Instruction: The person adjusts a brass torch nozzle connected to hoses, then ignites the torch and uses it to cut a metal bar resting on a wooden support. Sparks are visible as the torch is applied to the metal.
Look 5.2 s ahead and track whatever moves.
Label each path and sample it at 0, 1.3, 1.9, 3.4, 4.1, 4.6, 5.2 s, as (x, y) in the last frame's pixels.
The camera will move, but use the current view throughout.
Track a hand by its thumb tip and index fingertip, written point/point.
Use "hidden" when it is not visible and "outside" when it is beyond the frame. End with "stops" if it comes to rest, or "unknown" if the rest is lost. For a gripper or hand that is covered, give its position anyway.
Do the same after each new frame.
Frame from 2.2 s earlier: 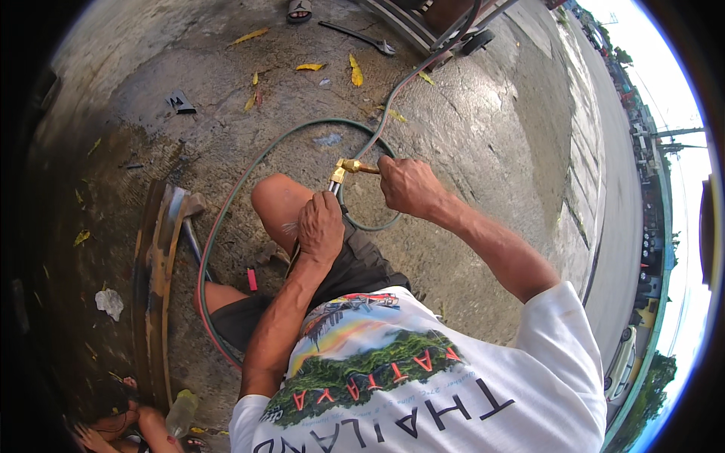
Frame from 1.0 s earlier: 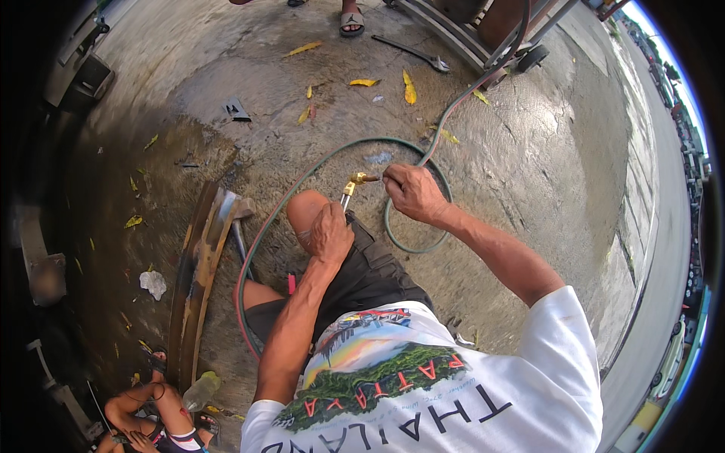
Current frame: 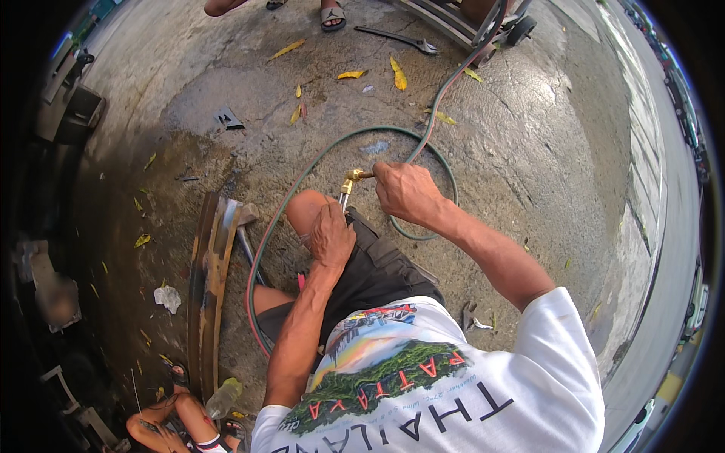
brass cutting torch: (346, 191) (347, 193) (347, 193) (356, 192) (360, 191) stops
left hand: (348, 224)/(336, 201) (346, 224)/(340, 210) (349, 225)/(338, 210) (351, 219)/(348, 213) (355, 216)/(353, 214) stops
right hand: (383, 183)/(385, 179) (390, 183)/(384, 177) (388, 181)/(384, 176) (407, 193)/(419, 169) (410, 190)/(409, 184) (410, 188)/(406, 179) (410, 179)/(406, 175)

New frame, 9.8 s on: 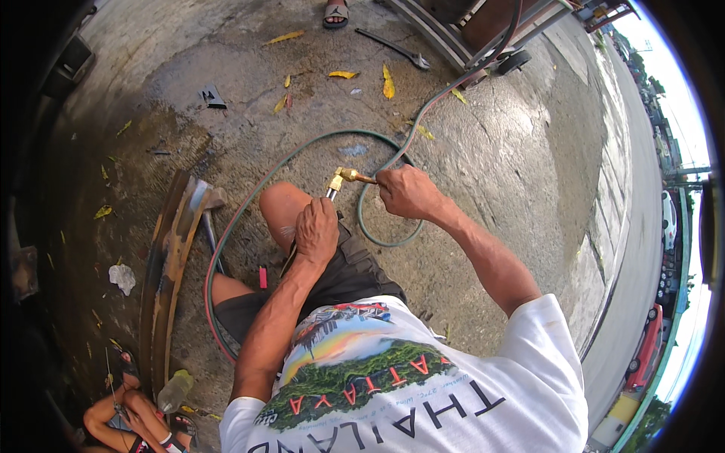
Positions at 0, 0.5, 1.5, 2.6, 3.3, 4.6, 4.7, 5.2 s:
left hand: (327, 212)/(325, 210) (332, 215)/(329, 211) (329, 214)/(328, 211) (329, 214)/(328, 212) (329, 216)/(328, 214) (320, 220)/(313, 201) (319, 220)/(313, 203) (324, 218)/(317, 208)

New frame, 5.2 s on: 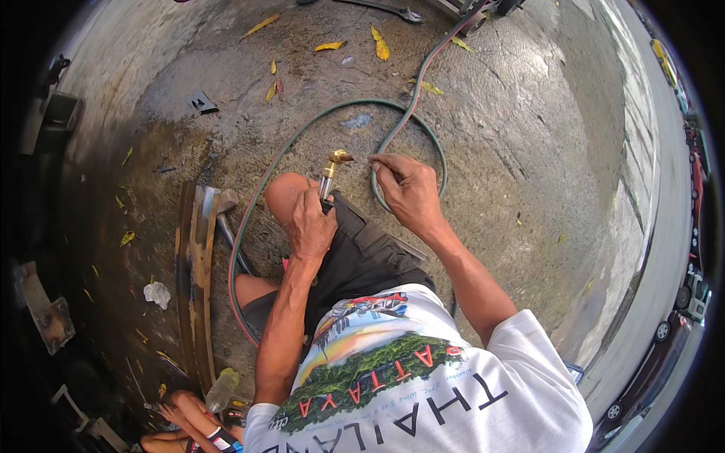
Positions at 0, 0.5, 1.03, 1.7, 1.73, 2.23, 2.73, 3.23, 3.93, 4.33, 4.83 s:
left hand: (330, 202)/(320, 194) (327, 199)/(318, 190) (328, 196)/(315, 187) (327, 199)/(317, 189) (327, 199)/(317, 189) (330, 200)/(318, 186) (334, 204)/(317, 176) (336, 204)/(320, 182) (338, 206)/(328, 190) stops
right hand: (380, 167)/(376, 160) (370, 164)/(367, 160) (366, 159)/(361, 154) (363, 160)/(358, 155) (362, 160)/(358, 155) (363, 154)/(366, 153) (368, 161)/(377, 159) (375, 161)/(380, 155) (375, 163)/(380, 159) (381, 163)/(389, 161) (377, 164)/(383, 160)

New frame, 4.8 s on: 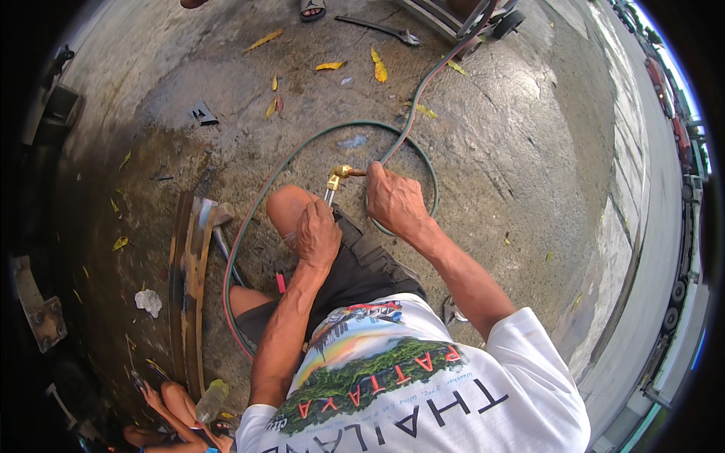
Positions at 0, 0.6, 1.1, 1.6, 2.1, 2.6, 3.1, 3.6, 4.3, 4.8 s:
left hand: (332, 223)/(323, 208) (329, 220)/(321, 204) (331, 222)/(319, 199) (329, 222)/(315, 193) (330, 223)/(313, 192) (331, 223)/(320, 207) stops

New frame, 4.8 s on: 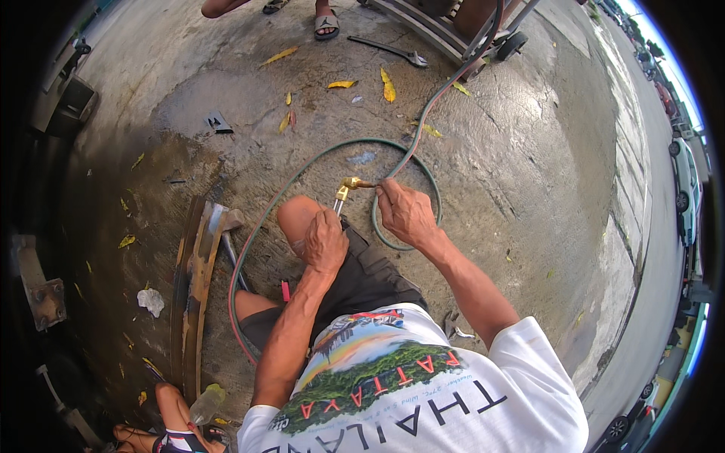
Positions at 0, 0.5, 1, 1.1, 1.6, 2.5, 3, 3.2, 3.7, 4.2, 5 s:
brass cutting torch: (341, 198) (344, 200) (348, 200) (346, 200) (345, 200) (341, 200) (344, 199) (347, 198) (347, 199) (347, 200) (357, 200)
left hand: (337, 227)/(332, 219) (339, 227)/(335, 220) (341, 224)/(339, 221) (342, 224)/(339, 221) (338, 227)/(336, 221) (342, 230)/(333, 219) (343, 229)/(336, 219) (345, 230)/(337, 220) (345, 230)/(337, 218) (342, 229)/(338, 220) (350, 228)/(348, 220)
right hand: (381, 193)/(384, 189) (392, 195)/(391, 188) (387, 200)/(384, 193) (387, 197)/(384, 190) (382, 195)/(387, 191) (375, 198)/(379, 192) (377, 197)/(383, 190) (382, 196)/(388, 192) (384, 199)/(391, 196) (391, 202)/(392, 197) (402, 202)/(403, 197)

